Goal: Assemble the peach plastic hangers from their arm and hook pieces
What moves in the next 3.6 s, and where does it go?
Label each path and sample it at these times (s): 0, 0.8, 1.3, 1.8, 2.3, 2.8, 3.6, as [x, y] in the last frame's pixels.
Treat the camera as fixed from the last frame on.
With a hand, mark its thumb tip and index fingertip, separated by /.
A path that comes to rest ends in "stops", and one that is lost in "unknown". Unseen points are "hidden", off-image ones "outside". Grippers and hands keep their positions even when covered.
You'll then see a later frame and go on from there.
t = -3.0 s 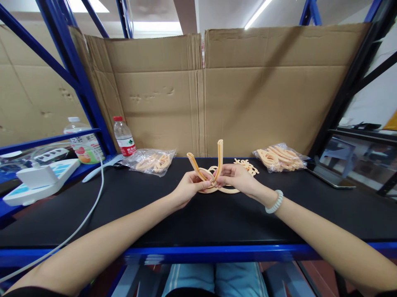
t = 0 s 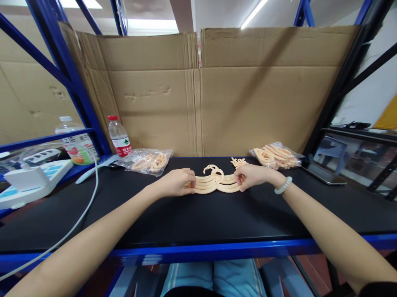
peach folding hanger: [216, 181] [213, 177] [213, 171] [213, 171] [209, 168] [210, 165] [212, 169]
stack of peach hangers: [216, 187] [213, 179] [213, 169] [213, 168] [210, 166] [210, 164] [214, 164]
left hand: [194, 191]/[193, 190] [199, 183]/[203, 175] [199, 175]/[202, 168] [198, 175]/[202, 168] [198, 171]/[201, 166] [197, 169]/[202, 164] [195, 166]/[199, 167]
right hand: [243, 190]/[242, 187] [228, 181]/[232, 183] [230, 163]/[227, 164] [237, 160]/[233, 162] [216, 174]/[216, 165] [216, 170]/[216, 165] [305, 140]/[294, 156]

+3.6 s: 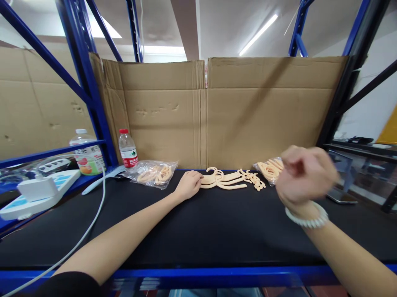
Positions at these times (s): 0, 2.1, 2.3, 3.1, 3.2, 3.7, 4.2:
peach hooked arm extension piece: hidden hidden hidden [254, 180] [254, 178] [255, 165] [238, 171]
left hand: [200, 180]/[204, 180] [204, 183]/[206, 184] [205, 185]/[206, 185] [207, 186]/[206, 187] [207, 185]/[206, 186] [205, 179]/[206, 178] [202, 191]/[203, 191]

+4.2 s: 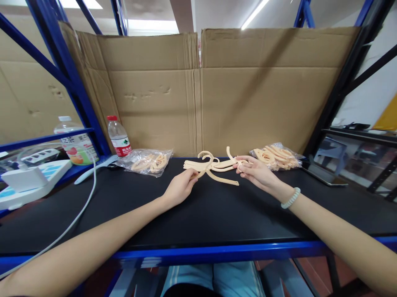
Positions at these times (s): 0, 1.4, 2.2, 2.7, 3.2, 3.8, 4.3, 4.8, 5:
peach folding hanger: [209, 170] [205, 168] [205, 166] [199, 162] [207, 174] [209, 182] stops
peach hooked arm extension piece: [233, 158] [245, 167] [245, 161] [246, 162] [249, 185] [257, 188] stops
left hand: [196, 179]/[198, 179] [194, 177]/[195, 176] [195, 177]/[197, 176] [192, 173]/[193, 173] [196, 183]/[197, 183] [186, 187]/[188, 186] [183, 187]/[184, 185] [193, 178]/[193, 177] [185, 173]/[186, 171]
right hand: [238, 168]/[236, 159] [236, 172]/[238, 173] [234, 175]/[241, 172] [242, 161]/[241, 161] [250, 185]/[252, 182] [257, 190]/[259, 187] [257, 190]/[261, 188] [254, 183]/[258, 183] [249, 167]/[252, 170]

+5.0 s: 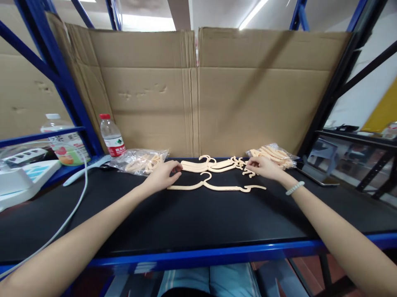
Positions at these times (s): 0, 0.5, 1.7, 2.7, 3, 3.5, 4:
peach folding hanger: [207, 168] [206, 168] [207, 167] [211, 161] [208, 159] [206, 156] [208, 159]
peach hooked arm extension piece: hidden [247, 164] [244, 164] [241, 150] [243, 161] [244, 166] [245, 169]
left hand: [181, 173]/[183, 171] [182, 171]/[184, 166] [184, 170]/[182, 169] [182, 170]/[179, 168] [179, 170]/[176, 169] stops
right hand: [246, 167]/[248, 170] [248, 165]/[246, 168] [242, 165]/[239, 168] [240, 161]/[243, 157] [237, 163]/[239, 163] [239, 164]/[242, 163] [239, 167]/[241, 166]

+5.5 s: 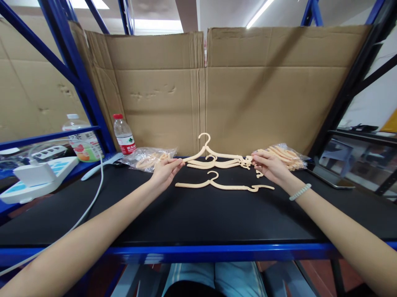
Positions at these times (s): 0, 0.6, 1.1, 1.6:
peach folding hanger: [207, 148] [213, 190] [213, 186] [214, 184]
peach hooked arm extension piece: [254, 158] [258, 187] [258, 191] hidden
left hand: [183, 161]/[179, 161] [185, 190]/[178, 188] [187, 187]/[179, 187] [196, 188]/[199, 187]
right hand: [253, 158]/[253, 157] [261, 185]/[263, 182] [260, 189]/[261, 186] [239, 191]/[238, 187]

